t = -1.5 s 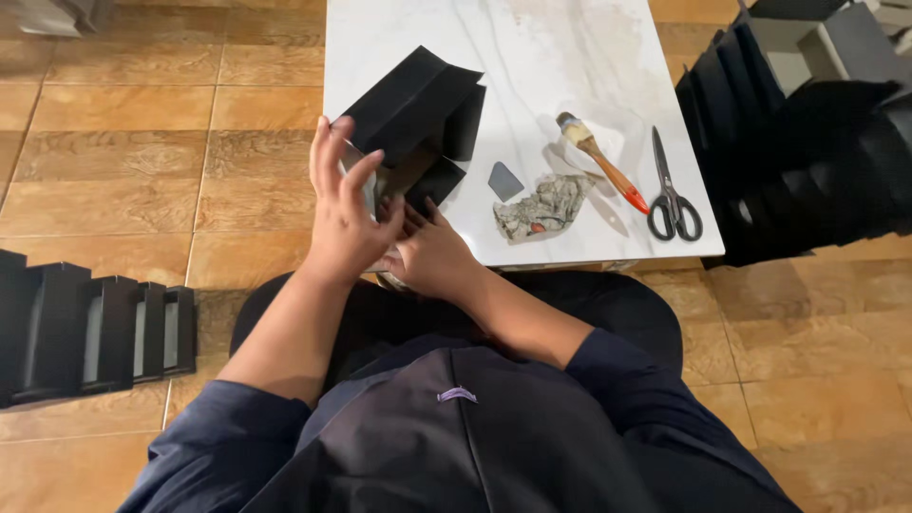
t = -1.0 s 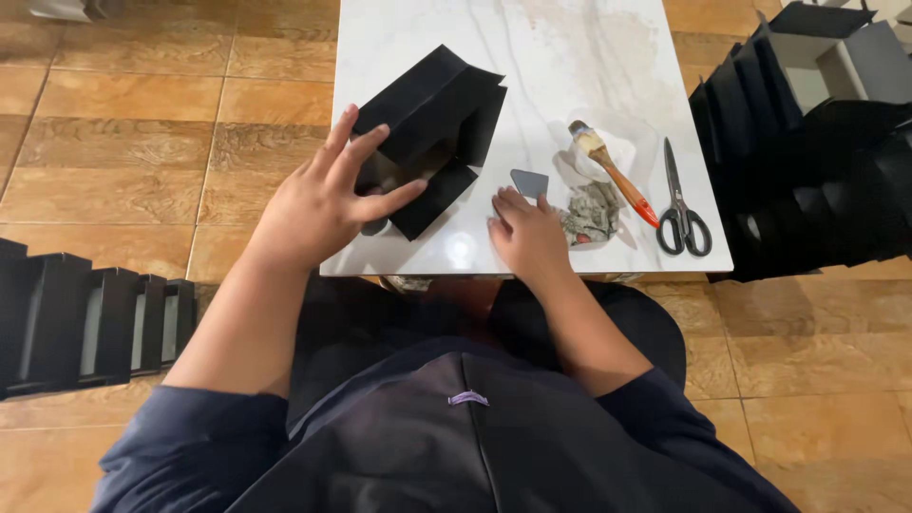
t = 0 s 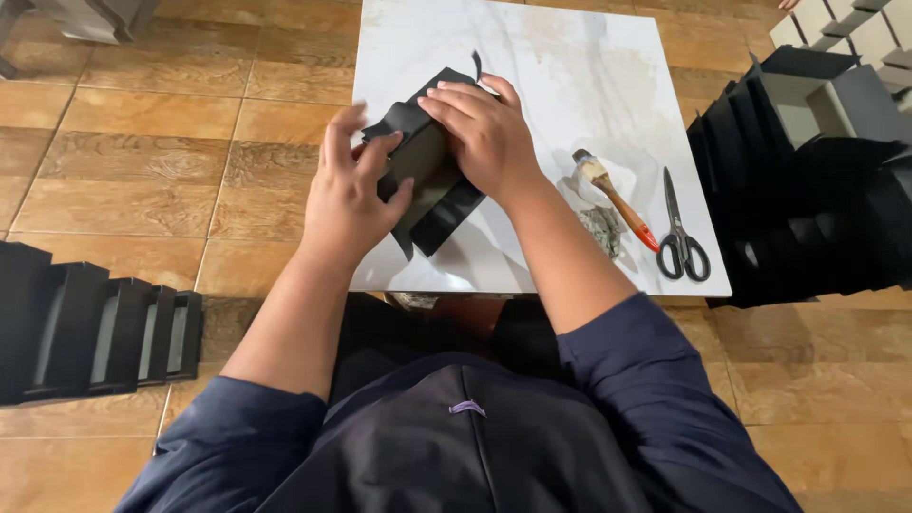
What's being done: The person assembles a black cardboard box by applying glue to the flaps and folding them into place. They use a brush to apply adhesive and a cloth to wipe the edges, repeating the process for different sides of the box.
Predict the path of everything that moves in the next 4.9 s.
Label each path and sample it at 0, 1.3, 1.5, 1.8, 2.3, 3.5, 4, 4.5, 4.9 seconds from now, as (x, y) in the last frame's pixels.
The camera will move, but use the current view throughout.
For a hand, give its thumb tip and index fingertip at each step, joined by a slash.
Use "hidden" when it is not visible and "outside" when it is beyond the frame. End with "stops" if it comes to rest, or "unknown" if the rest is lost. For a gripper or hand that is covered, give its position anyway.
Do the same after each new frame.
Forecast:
black cardboard box: (428, 161) (446, 163) stops
wooden brush with orange tip: (614, 198) (666, 152) (727, 166) (601, 186) (452, 204) (470, 199) (476, 193) (482, 182) (457, 234)
left hand: (403, 176)/(397, 141) (401, 199)/(408, 151) (402, 200)/(409, 153) (416, 204)/(414, 154) stops
right hand: (449, 111)/(424, 103) (682, 130)/(695, 126) (754, 165)/(778, 152) (629, 173)/(627, 181) (438, 207)/(440, 202) (465, 197)/(470, 193) (470, 188)/(471, 189) (482, 177)/(490, 181) (442, 241)/(437, 233)

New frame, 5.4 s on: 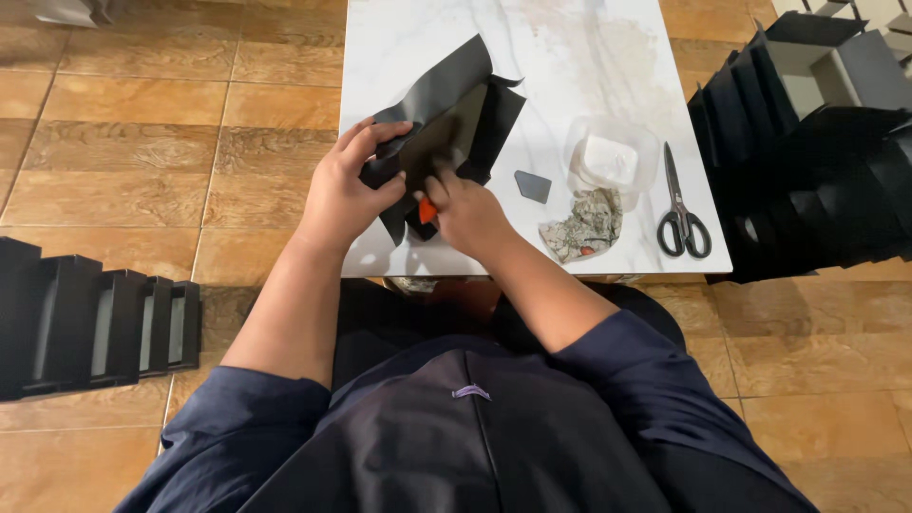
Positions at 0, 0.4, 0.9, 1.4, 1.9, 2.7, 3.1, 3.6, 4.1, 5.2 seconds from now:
black cardboard box: (439, 140) (440, 136) (440, 140) (439, 140) (440, 138) (439, 139) (442, 139) (395, 138) (405, 166) (398, 167)
wooden brush with orange tip: (433, 192) (438, 186) (470, 156) (453, 202) (456, 172) (480, 175) (482, 174) (601, 160) (606, 175) (606, 178)
crumpled stained cloth: (586, 227) (586, 227) (586, 227) (586, 227) (586, 227) (586, 227) (586, 227) (586, 227) (586, 227) (563, 229)
left hand: (405, 176)/(403, 131) (407, 177)/(403, 129) (405, 179)/(403, 132) (405, 180)/(403, 130) (404, 177)/(397, 132) (404, 177)/(399, 132) (403, 177)/(398, 133) (346, 157)/(311, 118) (363, 236)/(307, 188) (452, 193)/(432, 199)
right hand: (423, 202)/(426, 179) (430, 197)/(435, 170) (470, 158)/(470, 151) (437, 200)/(432, 197) (453, 169)/(440, 174) (480, 166)/(481, 174) (484, 162)/(480, 169) (646, 164)/(615, 161) (632, 182)/(619, 191) (568, 251)/(554, 243)

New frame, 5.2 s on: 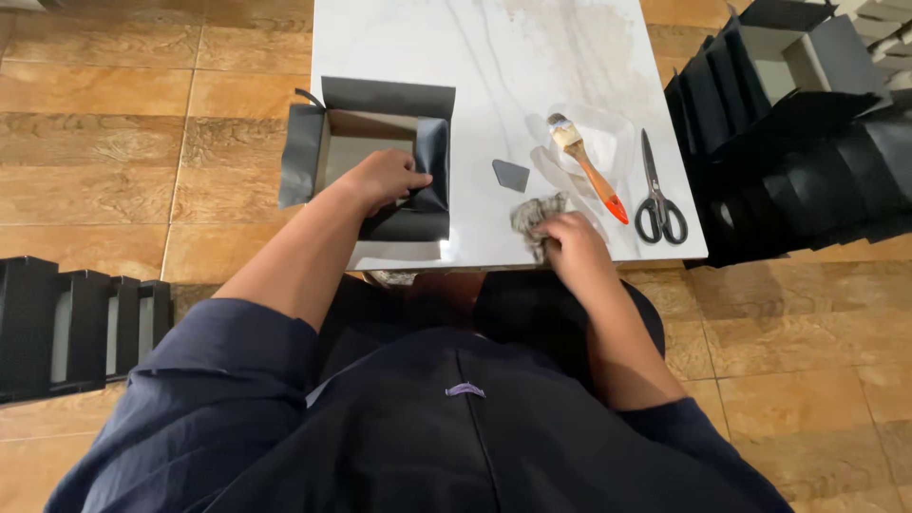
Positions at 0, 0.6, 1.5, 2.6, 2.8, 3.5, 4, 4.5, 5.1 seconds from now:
crumpled stained cloth: (539, 222) (497, 221) (497, 219) (483, 195) (488, 197) (435, 177) (428, 207) (427, 143) (430, 138)
left hand: (430, 185)/(410, 192) (430, 175)/(413, 184) (407, 212)/(400, 201) (423, 213)/(409, 207) (420, 197)/(406, 200) (427, 202)/(406, 196) stops
right hand: (548, 242)/(534, 234) (510, 215)/(504, 216) (510, 214)/(504, 218) (491, 218)/(491, 208) (480, 222)/(490, 219) (432, 177)/(434, 180) (421, 212)/(449, 224) (439, 144)/(437, 142) (437, 130)/(437, 132)

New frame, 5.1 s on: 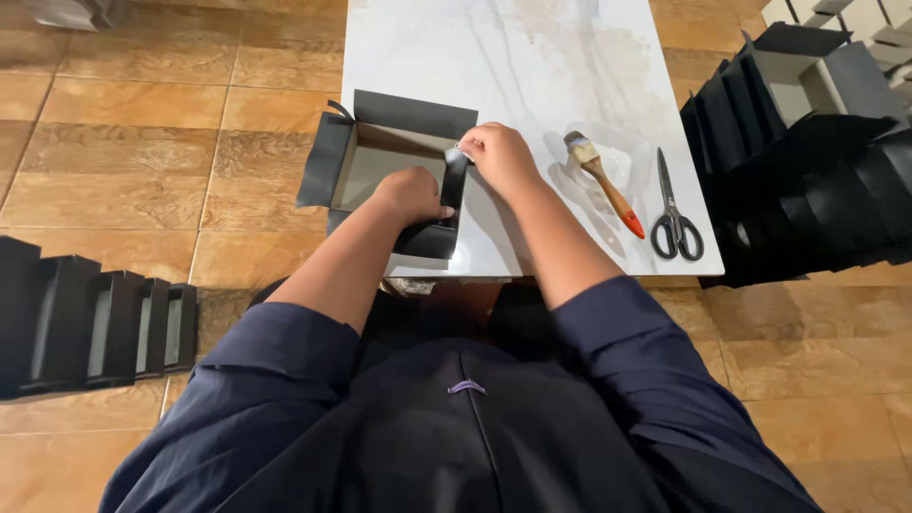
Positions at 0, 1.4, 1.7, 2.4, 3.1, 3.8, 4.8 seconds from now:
crumpled stained cloth: (456, 154) (460, 183) (455, 217) stops
left hand: (450, 215)/(429, 211) (424, 217)/(432, 181) (423, 217)/(433, 179) (425, 216)/(423, 184) (430, 217)/(421, 189) (428, 216)/(418, 191) (429, 217)/(417, 197)
right hand: (462, 146)/(462, 148) (469, 186)/(464, 185) (454, 222)/(465, 228) (458, 225)/(459, 226) (456, 224)/(461, 227) (454, 225)/(457, 229) (461, 221)/(462, 226)

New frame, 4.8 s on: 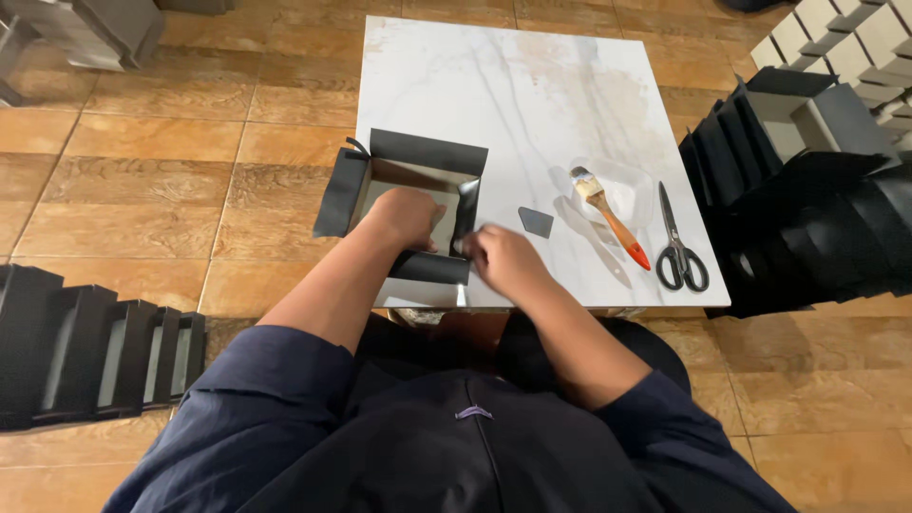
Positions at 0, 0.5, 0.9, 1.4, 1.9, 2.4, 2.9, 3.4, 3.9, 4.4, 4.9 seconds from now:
crumpled stained cloth: (463, 247) (470, 219) (468, 212) (461, 253) (468, 184) (464, 226) (465, 239) (467, 183) (479, 251) (506, 259) (490, 271)
left hand: (438, 246)/(426, 226) (437, 246)/(425, 224) (438, 244)/(425, 229) (438, 245)/(425, 230) (437, 247)/(424, 225) (437, 246)/(423, 227) (437, 245)/(425, 227) (437, 247)/(428, 223) (432, 248)/(442, 213) (491, 262)/(478, 257) (474, 246)/(474, 261)
right hand: (469, 250)/(470, 254) (478, 224)/(475, 228) (480, 221)/(479, 225) (460, 252)/(466, 258) (474, 183)/(469, 185) (477, 234)/(471, 239) (467, 243)/(469, 248) (475, 183)/(472, 183) (482, 249)/(476, 242) (502, 256)/(511, 247) (507, 265)/(510, 259)

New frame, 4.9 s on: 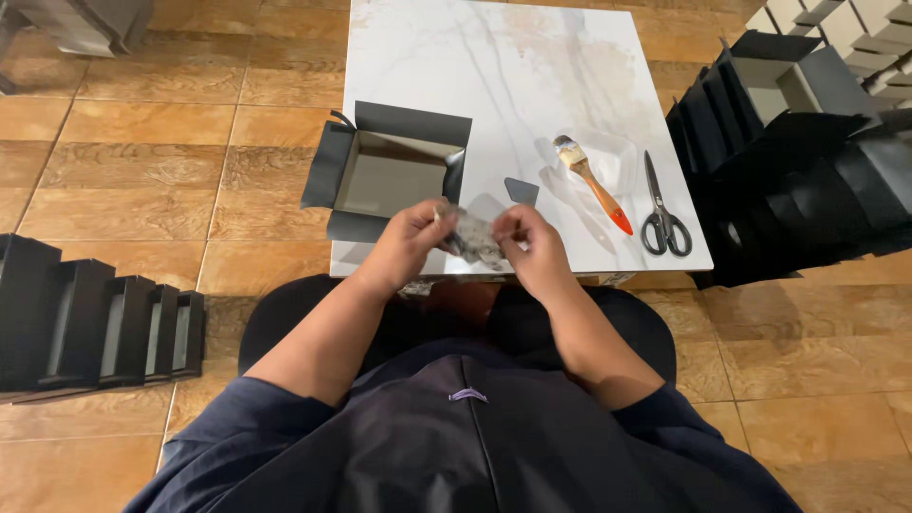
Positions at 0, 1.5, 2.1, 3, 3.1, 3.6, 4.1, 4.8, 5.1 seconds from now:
black cardboard box: (395, 174) (453, 147) stops
crumpled stained cloth: (475, 239) (475, 208) (469, 180) (457, 196) (467, 178) (465, 176) (466, 173) (461, 168) (432, 206)
left hand: (457, 213)/(458, 229) (368, 135)/(425, 141) (382, 118)/(424, 135) (406, 127)/(422, 127) (408, 124)/(437, 126) stops
right hand: (492, 235)/(494, 228) (471, 233)/(466, 218) (472, 199)/(465, 188) (463, 213)/(449, 199) (478, 192)/(467, 180) (476, 190)/(467, 184) (473, 182)/(467, 175) (465, 186)/(457, 184) (448, 230)/(423, 218)

